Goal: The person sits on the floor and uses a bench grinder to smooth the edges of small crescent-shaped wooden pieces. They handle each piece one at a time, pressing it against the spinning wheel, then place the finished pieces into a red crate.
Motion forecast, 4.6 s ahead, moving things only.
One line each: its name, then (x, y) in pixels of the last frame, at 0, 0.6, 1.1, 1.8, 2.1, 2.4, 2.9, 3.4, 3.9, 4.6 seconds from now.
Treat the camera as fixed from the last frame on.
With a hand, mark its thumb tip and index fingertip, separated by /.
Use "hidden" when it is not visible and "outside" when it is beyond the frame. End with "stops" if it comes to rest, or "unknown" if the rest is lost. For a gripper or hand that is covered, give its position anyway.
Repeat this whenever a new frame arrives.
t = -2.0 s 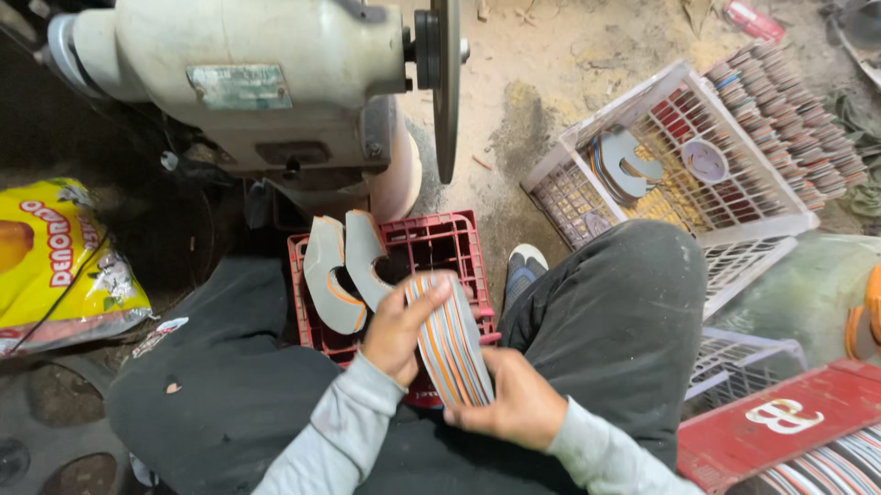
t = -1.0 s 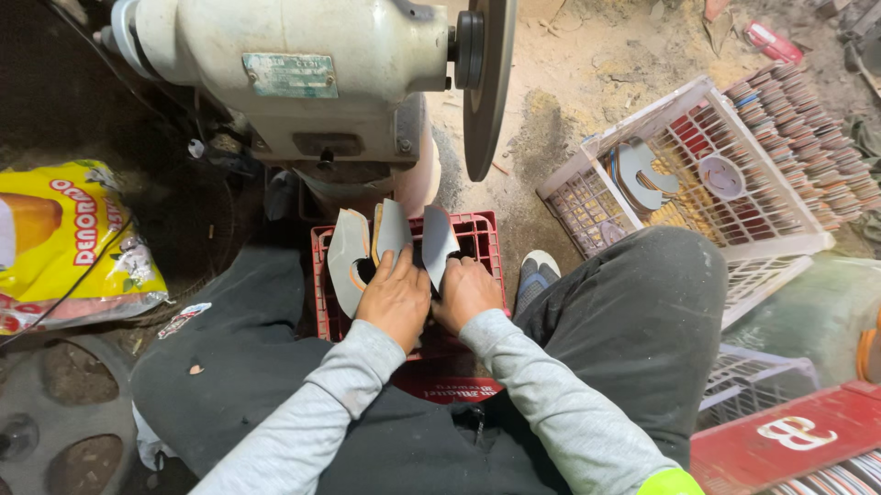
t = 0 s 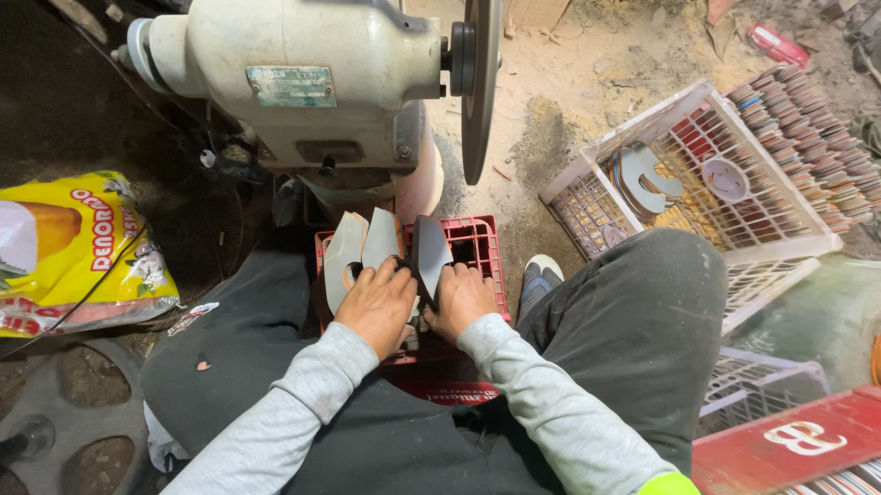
stack of crescent-shaped pieces: (428, 263) (423, 266) (416, 277) (534, 211) stops
gray crescent-shaped piece: (431, 256) (429, 255) (426, 261) (505, 240) (505, 209) (490, 177) (482, 166) (497, 155) (488, 157) (495, 137)
left hand: (403, 329)/(409, 286) (402, 319)/(400, 292) (405, 313)/(405, 276) (491, 313)/(478, 261) (507, 265)/(506, 245) (497, 222)/(500, 225) (496, 216)/(500, 207) (505, 217)/(494, 199) (496, 211)/(499, 205) (505, 185)/(500, 194)
right hand: (427, 312)/(445, 280) (442, 300)/(445, 278) (428, 313)/(445, 291) (498, 274)/(501, 266) (527, 200)/(513, 183) (510, 180)/(495, 142) (506, 171)/(484, 138) (525, 150)/(507, 119) (506, 159)/(488, 123) (509, 154)/(499, 103)

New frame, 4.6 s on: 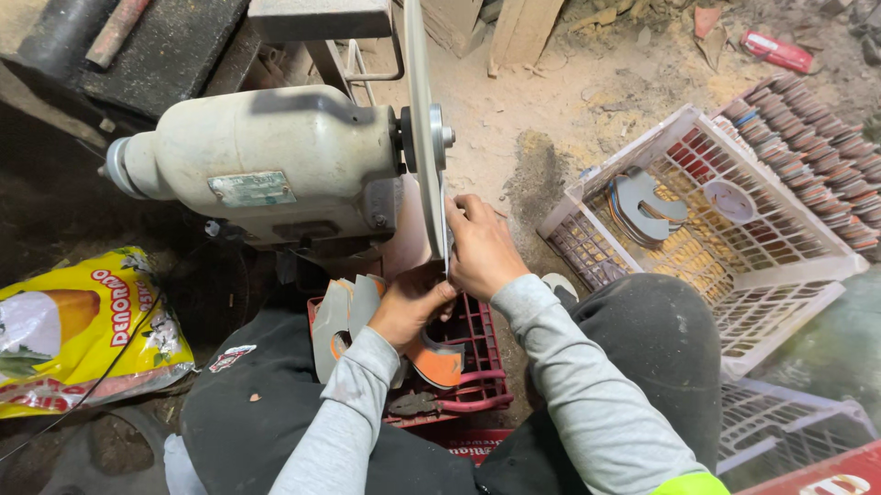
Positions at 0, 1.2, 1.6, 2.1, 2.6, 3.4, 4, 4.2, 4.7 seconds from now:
gray crescent-shaped piece: (445, 234) (448, 237) (444, 262) (483, 309) (470, 284) (445, 271) (446, 261) (445, 266) (447, 255)
left hand: (456, 284)/(456, 287) (459, 288)/(460, 287) (455, 324)/(459, 319) (502, 378)/(467, 354) (478, 333)/(461, 294) (457, 310)/(464, 296) (454, 295)/(465, 284) (456, 307)/(466, 296) (460, 296)/(466, 285)
right hand: (461, 247)/(446, 199) (465, 240)/(448, 200) (464, 282)/(445, 234) (503, 330)/(487, 304) (510, 233)/(487, 242) (473, 263)/(447, 237) (469, 249)/(446, 226) (473, 264)/(448, 240) (470, 244)/(450, 221)

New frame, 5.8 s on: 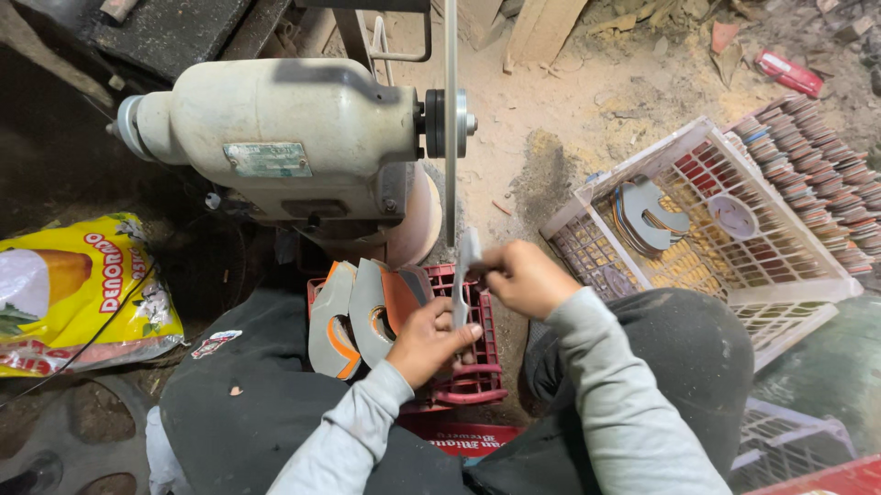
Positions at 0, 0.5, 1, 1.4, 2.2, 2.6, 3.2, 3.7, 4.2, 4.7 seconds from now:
gray crescent-shaped piece: (463, 275) (459, 270) (450, 251) (454, 279) (481, 268) (476, 229) (478, 280) (473, 247) (467, 233) (488, 284)
left hand: (475, 323)/(474, 309) (468, 299)/(477, 289) (472, 289)/(477, 282) (470, 324)/(451, 282) (490, 321)/(455, 271) (478, 281)/(479, 261) (459, 335)/(450, 294) (485, 311)/(480, 279) (467, 294)/(470, 280) (490, 341)/(464, 300)
right hand: (489, 276)/(468, 263) (482, 250)/(463, 229) (487, 236)/(462, 214) (504, 272)/(482, 276) (494, 272)/(505, 263) (483, 227)/(466, 191) (501, 291)/(468, 268) (494, 255)/(483, 237) (474, 248)/(453, 211) (489, 274)/(491, 251)

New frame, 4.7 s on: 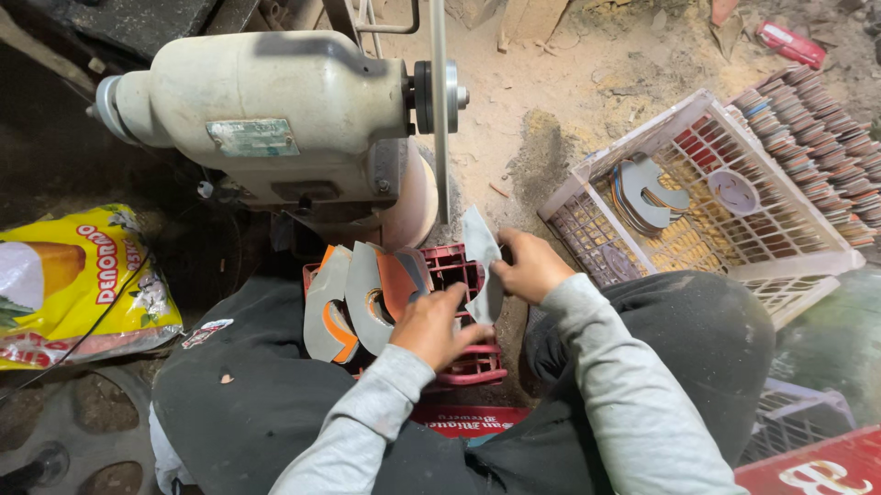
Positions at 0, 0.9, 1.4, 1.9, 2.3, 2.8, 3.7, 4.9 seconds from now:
gray crescent-shaped piece: (485, 267) (455, 274) (479, 277) stops
orange crescent-shaped piece: (395, 285) (432, 300) (486, 282) (456, 208) (448, 223) (450, 215) (452, 217) (467, 245)
left hand: (489, 328)/(463, 287) (437, 332)/(439, 300) (459, 319)/(453, 262) (470, 256)/(469, 259) (465, 280)/(466, 261) (463, 258)/(464, 261) (466, 266)/(465, 258) (488, 316)/(460, 248)
right hand: (487, 260)/(489, 237) (474, 266)/(481, 268) (505, 229)/(511, 254) (484, 199)/(460, 169) (480, 218)/(455, 189) (475, 207)/(452, 173) (479, 212)/(455, 171) (502, 215)/(488, 204)

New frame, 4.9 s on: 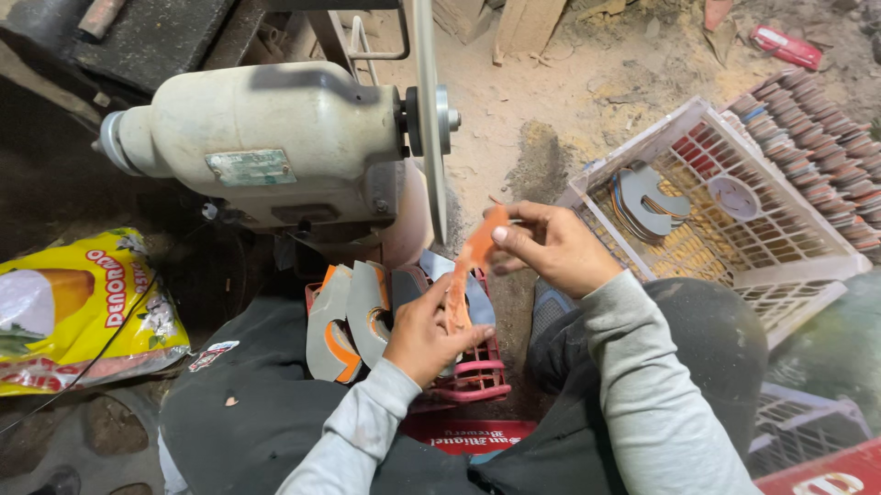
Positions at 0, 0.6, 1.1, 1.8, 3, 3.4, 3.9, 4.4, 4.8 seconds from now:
orange crescent-shaped piece: (467, 264) (451, 238) (458, 236) (464, 266) (462, 270) (452, 266) (458, 282) (485, 267) (452, 229)
left hand: (489, 334)/(460, 267) (468, 286)/(471, 262) (481, 288)/(478, 263) (486, 334)/(463, 280) (490, 335)/(456, 280) (467, 296)/(474, 276) (480, 347)/(436, 295) (484, 329)/(465, 286) (466, 291)/(467, 261)
right hand: (500, 235)/(486, 223) (483, 247)/(452, 206) (482, 234)/(463, 214) (498, 253)/(478, 245) (493, 258)/(477, 254) (472, 249)/(449, 222) (488, 292)/(469, 285) (493, 238)/(498, 241) (480, 230)/(451, 199)

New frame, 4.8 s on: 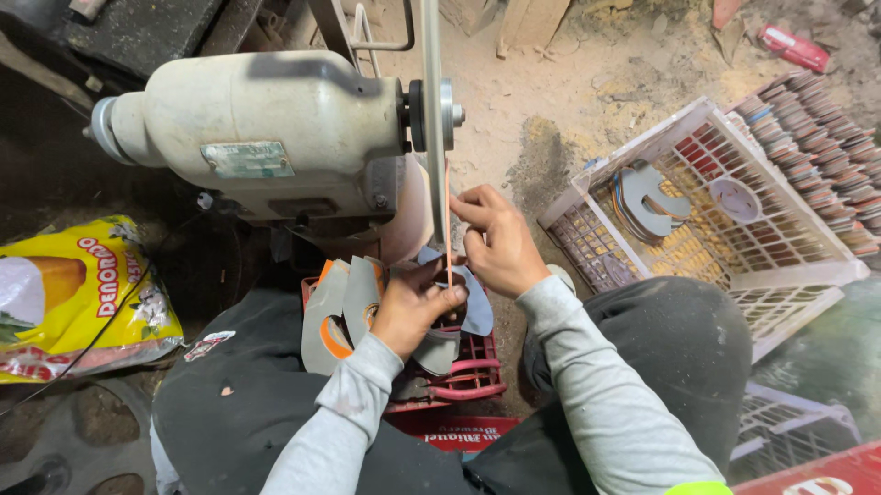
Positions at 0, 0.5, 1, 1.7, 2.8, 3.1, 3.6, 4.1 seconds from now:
orange crescent-shaped piece: (449, 230) (463, 244) (447, 238) (448, 222) (446, 245) (463, 271) (478, 291) (463, 248)
left hand: (461, 293)/(463, 262) (463, 308)/(450, 270) (457, 309)/(463, 280) (460, 280)/(464, 269) (464, 318)/(465, 288) (442, 333)/(435, 294) (496, 350)/(472, 312) (481, 310)/(467, 283)
right hand: (477, 231)/(448, 199) (484, 247)/(464, 231) (471, 253)/(445, 219) (473, 227)/(454, 190) (475, 265)/(449, 226) (490, 292)/(467, 268) (504, 286)/(509, 265) (493, 232)/(473, 219)

